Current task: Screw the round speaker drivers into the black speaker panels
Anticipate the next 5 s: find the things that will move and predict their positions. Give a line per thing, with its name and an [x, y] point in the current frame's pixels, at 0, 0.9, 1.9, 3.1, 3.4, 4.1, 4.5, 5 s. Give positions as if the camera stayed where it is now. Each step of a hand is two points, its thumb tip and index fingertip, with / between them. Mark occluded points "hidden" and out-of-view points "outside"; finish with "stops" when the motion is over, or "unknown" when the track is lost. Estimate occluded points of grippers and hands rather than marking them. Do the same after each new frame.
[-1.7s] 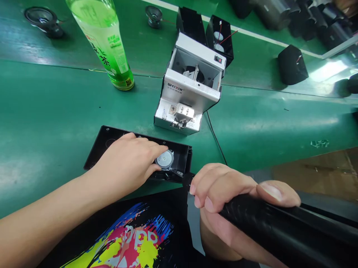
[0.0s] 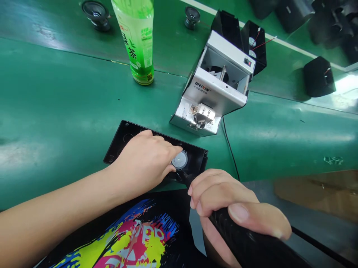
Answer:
black electric screwdriver: [255, 246] hidden hidden [223, 124] [228, 119] [244, 103] [230, 105] [251, 119]
left hand: [171, 163]/[177, 153] [171, 166]/[178, 156] [163, 175]/[164, 172] [162, 171]/[167, 171] [162, 174]/[167, 172] [164, 175]/[166, 172] [162, 173]/[166, 173] [138, 148]/[145, 138]

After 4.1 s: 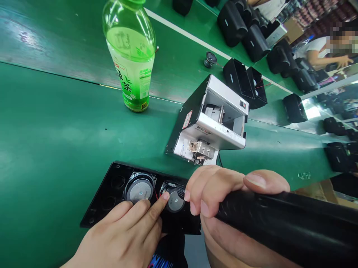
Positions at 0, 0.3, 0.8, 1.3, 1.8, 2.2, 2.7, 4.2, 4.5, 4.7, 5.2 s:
left hand: [161, 232]/[161, 219] [158, 230]/[161, 221] [129, 206]/[138, 189] [132, 214]/[138, 170] [134, 213]/[138, 169] [136, 214]/[140, 167] [138, 221]/[141, 167] [132, 205]/[140, 179] [133, 198]/[143, 178] [135, 200]/[144, 180] [134, 201]/[144, 182]
right hand: [265, 216]/[267, 194] [224, 207]/[234, 202] unknown

